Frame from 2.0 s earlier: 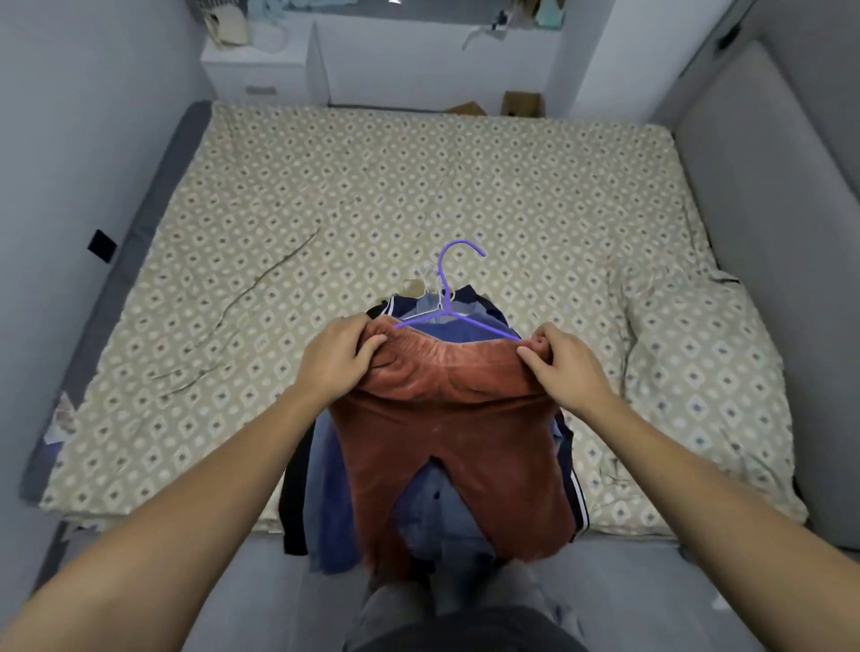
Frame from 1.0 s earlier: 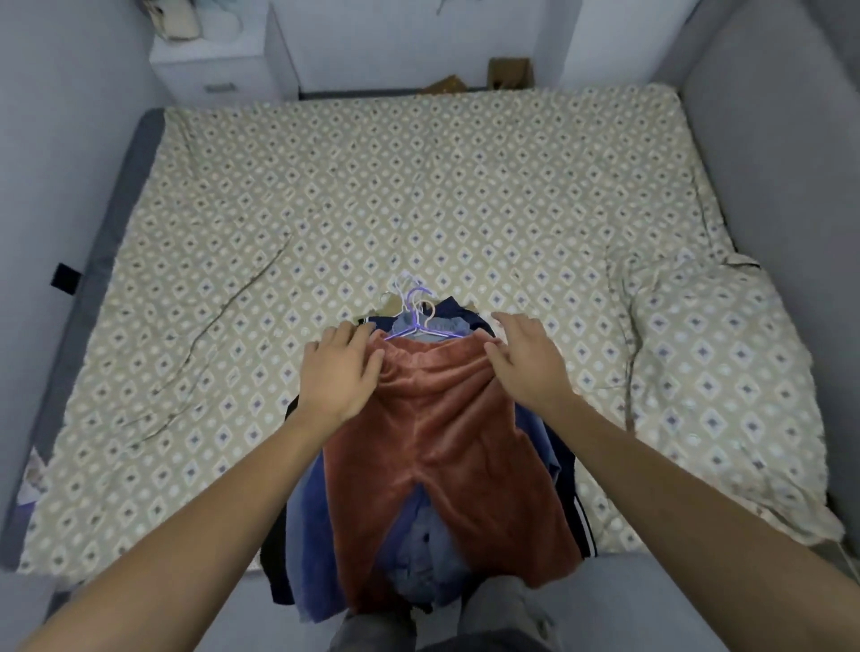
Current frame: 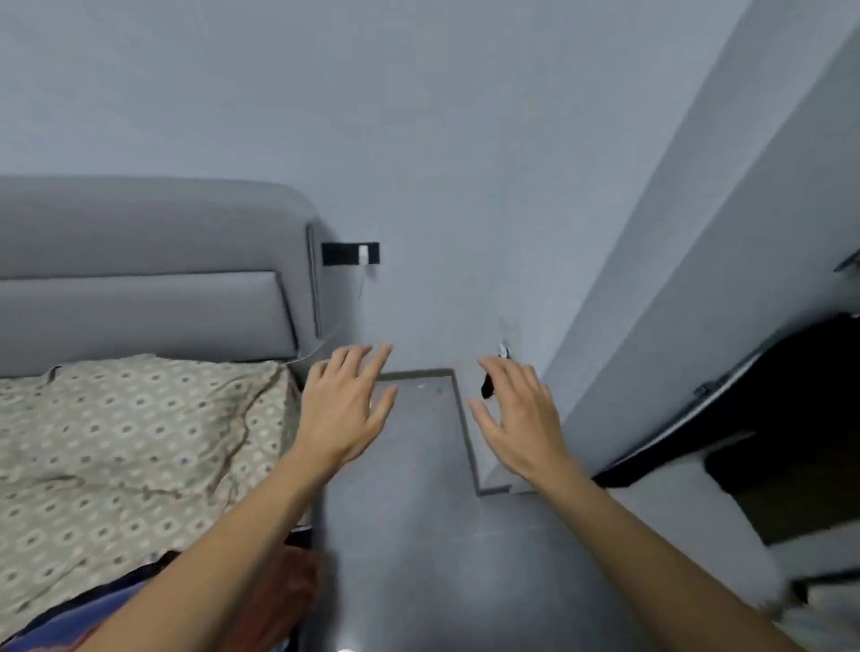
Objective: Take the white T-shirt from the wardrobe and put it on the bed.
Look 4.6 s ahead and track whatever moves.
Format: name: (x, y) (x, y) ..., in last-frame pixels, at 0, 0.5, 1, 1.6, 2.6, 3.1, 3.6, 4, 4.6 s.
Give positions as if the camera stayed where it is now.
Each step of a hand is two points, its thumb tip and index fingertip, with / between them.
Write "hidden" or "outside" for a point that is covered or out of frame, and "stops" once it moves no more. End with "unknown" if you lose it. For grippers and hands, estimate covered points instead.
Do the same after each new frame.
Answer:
left hand: (392, 387)/(383, 350) (703, 408)/(704, 379) outside outside outside outside outside outside outside
right hand: (477, 395)/(484, 361) (787, 456)/(807, 438) outside outside outside outside outside outside outside

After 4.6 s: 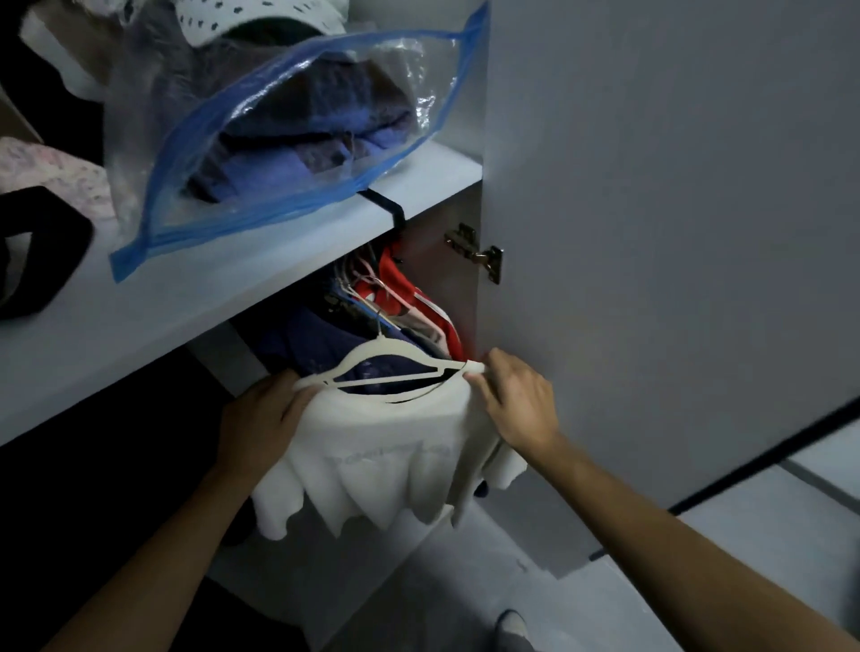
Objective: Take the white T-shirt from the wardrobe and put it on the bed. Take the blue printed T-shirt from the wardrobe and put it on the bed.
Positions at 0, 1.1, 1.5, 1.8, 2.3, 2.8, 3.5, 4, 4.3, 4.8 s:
white T-shirt on white hanger: (383, 454) outside outside hidden hidden outside outside outside outside hidden
left hand: (311, 386)/(295, 402) outside unknown

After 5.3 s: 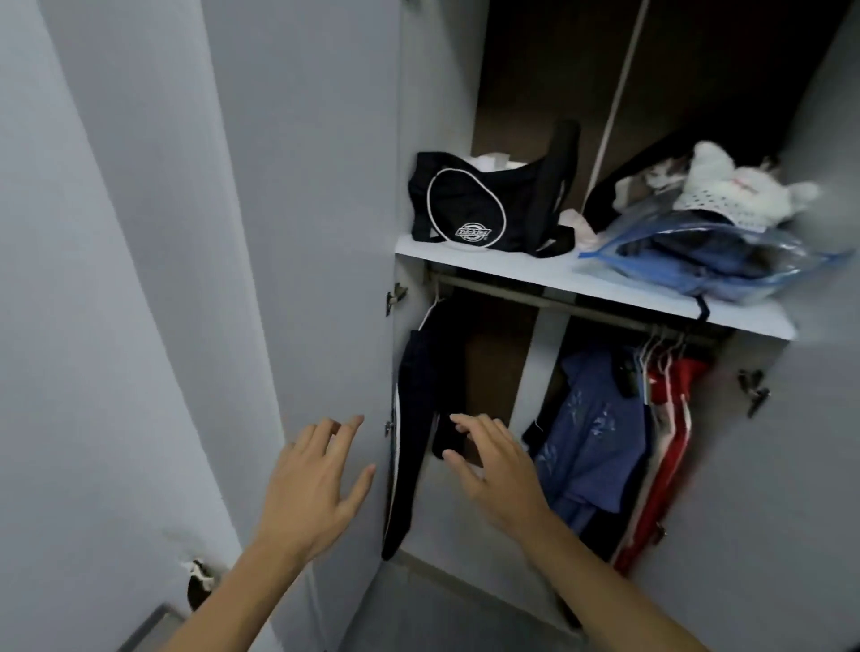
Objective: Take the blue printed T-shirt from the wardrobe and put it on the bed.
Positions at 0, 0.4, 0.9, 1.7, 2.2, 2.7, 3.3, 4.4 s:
blue printed T-shirt on blue hanger: (591, 437) (591, 437) (591, 437) (619, 373) (617, 380) (614, 373) (626, 432) outside
left hand: (370, 463)/(356, 420) (533, 412)/(521, 381) (614, 389)/(609, 368) (633, 364)/(626, 355) (616, 355)/(603, 361) (605, 344)/(595, 341) (625, 390)/(605, 393) outside
right hand: (447, 447)/(451, 420) (604, 424)/(609, 407) (670, 399)/(682, 390) (664, 420)/(668, 410) (686, 421)/(688, 411) (685, 404)/(689, 405) (720, 496)/(720, 508) unknown

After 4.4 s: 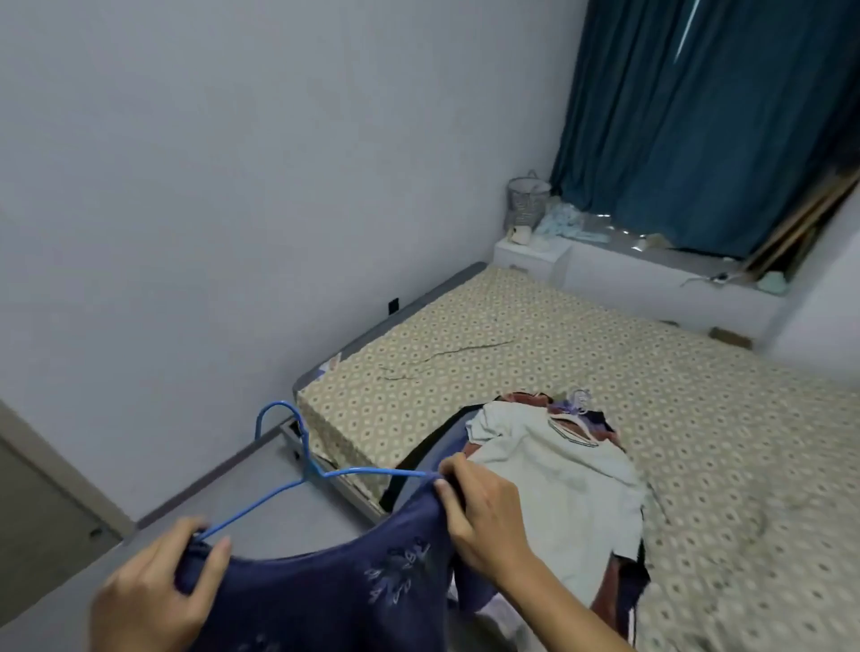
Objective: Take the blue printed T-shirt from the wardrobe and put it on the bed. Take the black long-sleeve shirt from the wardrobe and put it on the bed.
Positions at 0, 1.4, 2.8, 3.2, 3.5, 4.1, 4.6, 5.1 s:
blue printed T-shirt on blue hanger: (336, 598) (515, 479) (497, 472) stops
left hand: (223, 537)/(219, 544) (504, 378)/(501, 383) (438, 317)/(432, 306) (277, 373)/(253, 357) outside unknown
right hand: (440, 478)/(444, 483) (617, 439)/(618, 440) (495, 318)/(498, 314) (345, 339)/(342, 321) (144, 477)/(130, 444) outside unknown

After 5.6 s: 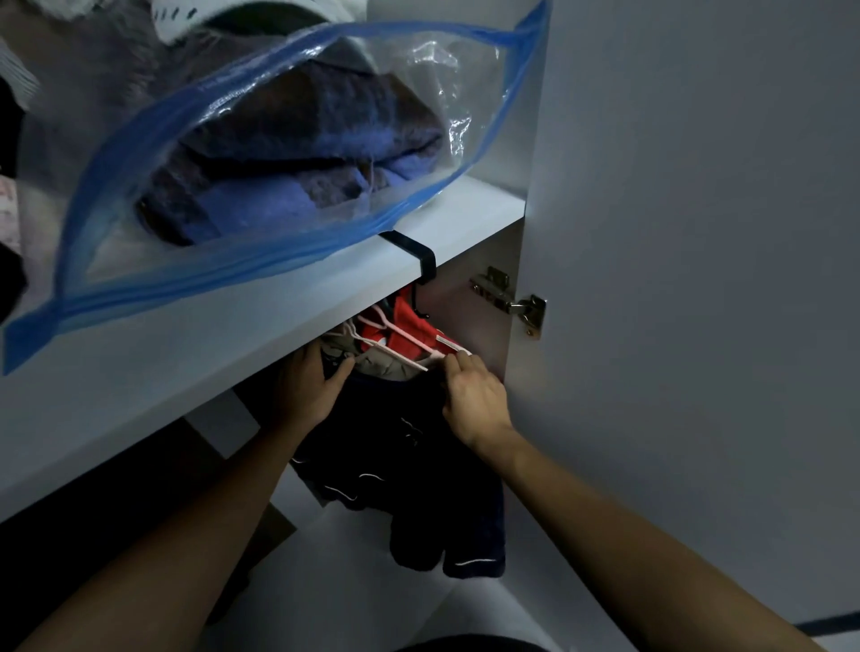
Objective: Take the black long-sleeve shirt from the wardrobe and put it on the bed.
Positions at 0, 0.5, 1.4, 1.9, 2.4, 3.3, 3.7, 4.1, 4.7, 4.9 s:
black long-sleeve shirt on hanger: (403, 457) (382, 465) (352, 501) (366, 606) outside hidden hidden hidden hidden hidden
left hand: (351, 362)/(320, 337) (300, 383)/(266, 363) (190, 433)/(183, 462) (218, 551)/(181, 612) (529, 645)/outside unknown
right hand: (453, 399)/(443, 370) (451, 388)/(449, 372) (435, 363)/(453, 365) (504, 469)/(530, 482) outside unknown

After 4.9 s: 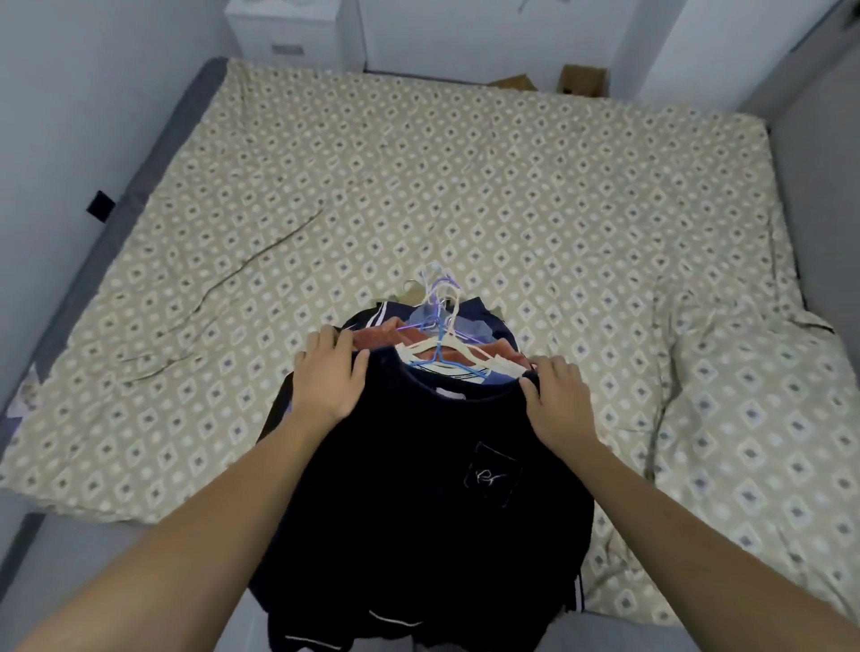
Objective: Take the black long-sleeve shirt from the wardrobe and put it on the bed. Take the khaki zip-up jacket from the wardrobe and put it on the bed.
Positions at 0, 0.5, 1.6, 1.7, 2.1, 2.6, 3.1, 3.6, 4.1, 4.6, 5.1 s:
black long-sleeve shirt on hanger: (430, 511) (322, 586) hidden hidden hidden hidden hidden hidden hidden hidden hidden
left hand: (363, 351)/(349, 348) (107, 458)/(92, 424) unknown
right hand: (527, 380)/(534, 373) (248, 392)/(253, 352) unknown

